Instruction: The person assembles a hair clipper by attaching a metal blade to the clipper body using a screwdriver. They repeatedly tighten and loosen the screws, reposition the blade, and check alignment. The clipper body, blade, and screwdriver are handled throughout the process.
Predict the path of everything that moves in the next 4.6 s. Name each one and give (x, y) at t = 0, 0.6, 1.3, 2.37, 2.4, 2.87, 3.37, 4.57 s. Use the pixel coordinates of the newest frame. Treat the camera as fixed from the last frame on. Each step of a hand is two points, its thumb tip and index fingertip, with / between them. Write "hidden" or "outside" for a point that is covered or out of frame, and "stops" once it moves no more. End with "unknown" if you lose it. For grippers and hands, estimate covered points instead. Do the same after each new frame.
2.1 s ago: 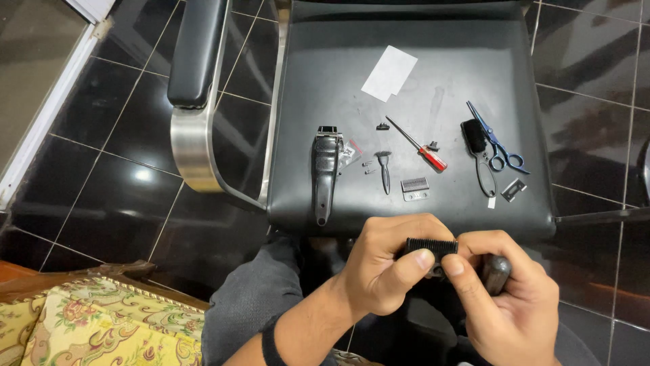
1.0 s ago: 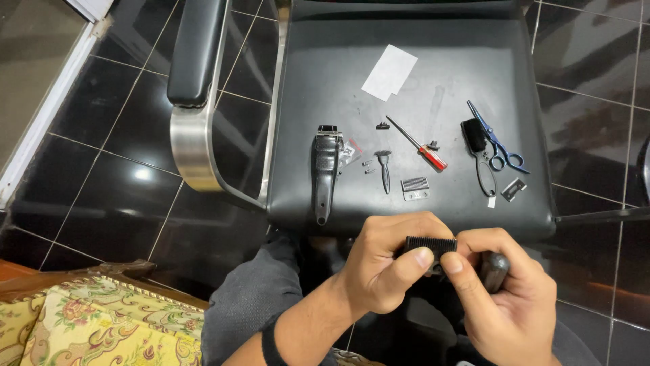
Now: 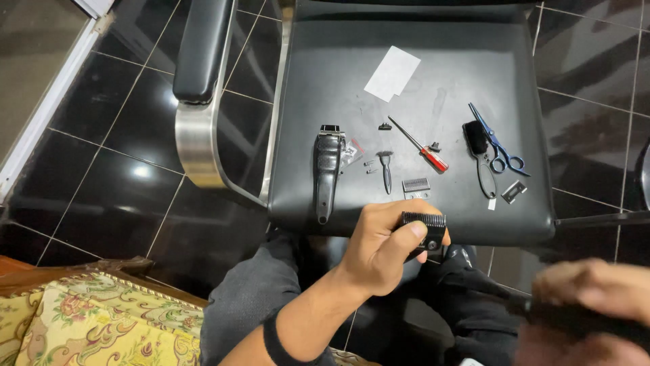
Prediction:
black-handled screwdriver: (554, 313) (506, 302) (490, 300) (479, 293) (480, 295) (483, 291) (543, 306) (500, 283)
right hand: (585, 329)/(582, 304) (519, 314)/(536, 301) (487, 300)/(529, 274) (486, 305)/(515, 289) (488, 302)/(517, 289) (511, 302)/(531, 286) (593, 300)/(567, 301) (529, 307)/(561, 290)

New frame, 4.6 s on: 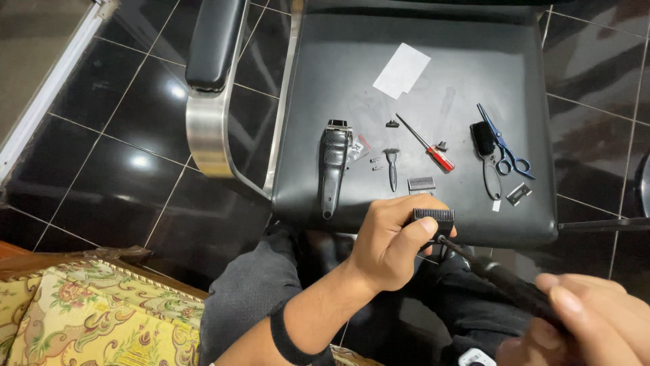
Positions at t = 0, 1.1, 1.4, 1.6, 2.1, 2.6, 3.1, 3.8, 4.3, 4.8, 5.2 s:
black hair clipper with metal blade: (434, 228) (434, 228) (430, 226) (432, 227) (410, 211) (436, 240) (456, 269) (460, 271) (458, 269) (460, 264) (449, 240)
black-handled screwdriver: (511, 285) (515, 284) (512, 287) (514, 290) (478, 249) (462, 273) (489, 296) (495, 298) (496, 296) (494, 290) (485, 252)
left hand: (429, 219)/(447, 230) (431, 221)/(445, 231) (428, 220)/(441, 229) (436, 227)/(443, 222) (413, 206)/(400, 150) (476, 251)/(441, 177) (503, 283)/(454, 189) (508, 283)/(463, 195) (504, 278)/(464, 196) (505, 273)/(464, 196) (454, 230)/(444, 185)
right hand: (539, 309)/(575, 294) (551, 278)/(568, 292) (526, 301)/(527, 292) (524, 300)/(530, 299) (496, 207)/(482, 211) (440, 278)/(423, 237) (478, 310)/(443, 253) (483, 313)/(443, 248) (484, 312)/(442, 247) (482, 305)/(446, 247) (447, 256)/(444, 226)

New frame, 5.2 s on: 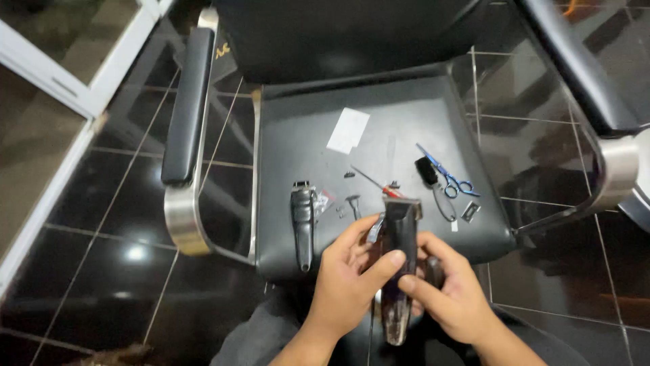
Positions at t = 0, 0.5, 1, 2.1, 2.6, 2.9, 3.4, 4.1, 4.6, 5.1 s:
black hair clipper with metal blade: (399, 266) (392, 248) (390, 239) (386, 236) (378, 250) (394, 255) (395, 257) (389, 261) stops
black-handled screwdriver: (434, 272) (426, 253) (420, 253) (409, 271) (437, 277) (450, 270) (447, 275) (440, 282) stops
left hand: (396, 258)/(388, 218) (388, 230)/(388, 197) (383, 228)/(390, 197) (362, 226)/(396, 213) (355, 232)/(402, 230) (375, 259)/(409, 235) (389, 268)/(412, 241) (389, 259)/(404, 248) (388, 254)/(404, 247) (387, 252)/(400, 248)
right hand: (401, 281)/(398, 253) (388, 265)/(398, 243) (378, 260)/(404, 242) (366, 274)/(402, 249) (392, 261)/(418, 248) (408, 260)/(427, 223) (407, 263)/(423, 238) (400, 267)/(415, 246) stops

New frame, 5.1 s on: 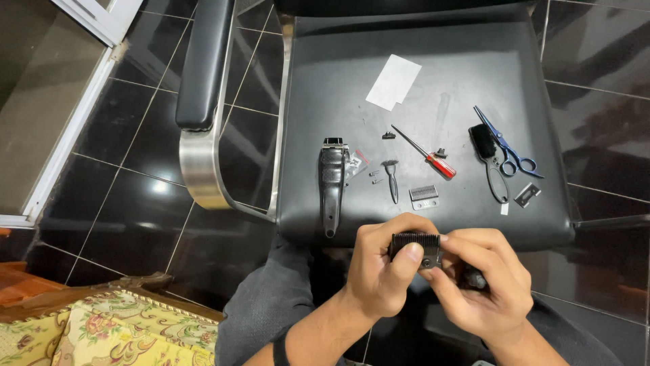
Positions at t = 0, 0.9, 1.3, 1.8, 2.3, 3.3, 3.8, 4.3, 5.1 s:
black hair clipper with metal blade: (416, 252) (415, 251) (416, 247) (416, 247) (415, 248) (413, 248) (412, 245) (409, 250) (408, 213)
black-handled screwdriver: (472, 278) (471, 270) (459, 266) (456, 265) (458, 266) (462, 264) (461, 265) (455, 265) (427, 240)
left hand: (419, 246)/(433, 240) (423, 244)/(432, 233) (427, 245)/(425, 226) (424, 245)/(424, 232) (425, 247)/(424, 232) (378, 265)/(427, 223) (384, 255)/(427, 219) (373, 252)/(417, 218) (395, 210)/(401, 177)
right hand: (427, 260)/(446, 237) (427, 260)/(444, 239) (424, 257)/(433, 244) (422, 258)/(430, 247) (423, 259)/(431, 248) (439, 243)/(439, 234) (439, 240)/(439, 229) (415, 260)/(434, 232) (397, 244)/(422, 198)

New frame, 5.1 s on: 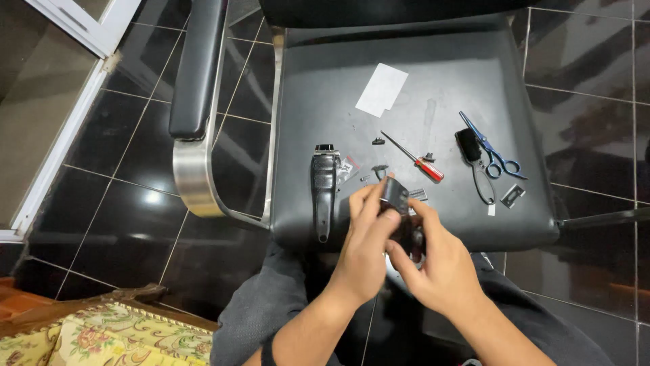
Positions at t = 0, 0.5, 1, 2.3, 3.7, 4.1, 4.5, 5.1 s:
black hair clipper with metal blade: (398, 216) (430, 238) (416, 229) stops
black-handled screwdriver: (417, 242) (470, 324) (440, 236) hidden hidden hidden hidden hidden
left hand: (384, 213)/(390, 181) (422, 227)/(405, 187) (414, 218)/(408, 190) (421, 221)/(410, 194) stops
right hand: (388, 247)/(411, 201) (457, 228)/(411, 213) (398, 250)/(420, 213) (398, 240)/(427, 217) stops

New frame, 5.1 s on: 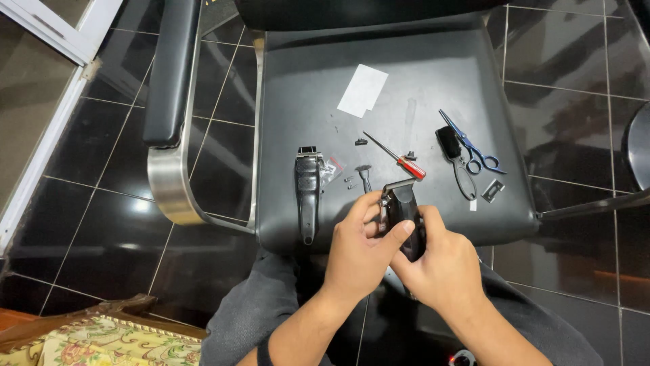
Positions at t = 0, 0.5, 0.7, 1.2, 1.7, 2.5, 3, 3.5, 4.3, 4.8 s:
black hair clipper with metal blade: (404, 229) (394, 221) (380, 222) (378, 216) (348, 219) (376, 244) (377, 244) (381, 242) (383, 234) (390, 238)
black-handled screwdriver: hidden hidden (405, 247) (410, 241) (415, 235) (461, 303) (449, 300) (445, 293) (447, 277) (450, 274)
left hand: (408, 225)/(393, 195) (400, 219)/(391, 188) (377, 206)/(374, 180) (356, 199)/(375, 172) (348, 198)/(363, 198) (383, 236)/(384, 236) (387, 235)/(384, 235) (388, 233)/(390, 232) (385, 225)/(392, 237) (373, 227)/(399, 237)
right hand: (386, 243)/(415, 217) (383, 248)/(411, 205) (371, 264)/(398, 200) (365, 261)/(396, 200) (408, 242)/(405, 221) (478, 318)/(495, 296) (444, 316)/(471, 286) (439, 298)/(474, 288) (449, 291)/(500, 273) (456, 284)/(504, 263)

